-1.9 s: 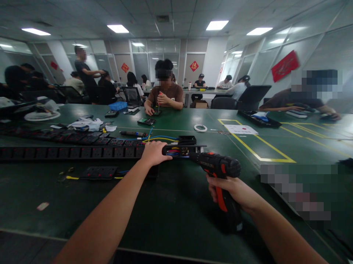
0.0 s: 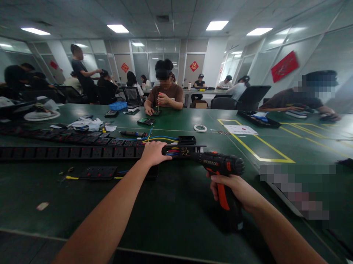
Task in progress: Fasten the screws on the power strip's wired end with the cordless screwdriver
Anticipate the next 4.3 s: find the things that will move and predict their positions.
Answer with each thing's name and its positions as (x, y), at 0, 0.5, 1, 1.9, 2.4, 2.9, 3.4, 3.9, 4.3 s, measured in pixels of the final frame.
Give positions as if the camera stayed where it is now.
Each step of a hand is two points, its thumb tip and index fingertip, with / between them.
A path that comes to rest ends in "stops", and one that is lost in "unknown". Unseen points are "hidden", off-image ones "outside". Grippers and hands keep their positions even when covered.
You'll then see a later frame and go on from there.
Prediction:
right hand: (210, 176)/(208, 177) (210, 173)/(209, 179) (209, 173)/(207, 179) (208, 176)/(210, 184) (208, 177)/(211, 185) (207, 176)/(212, 187) (207, 176)/(213, 187) (208, 176)/(208, 181) (208, 175)/(206, 180)

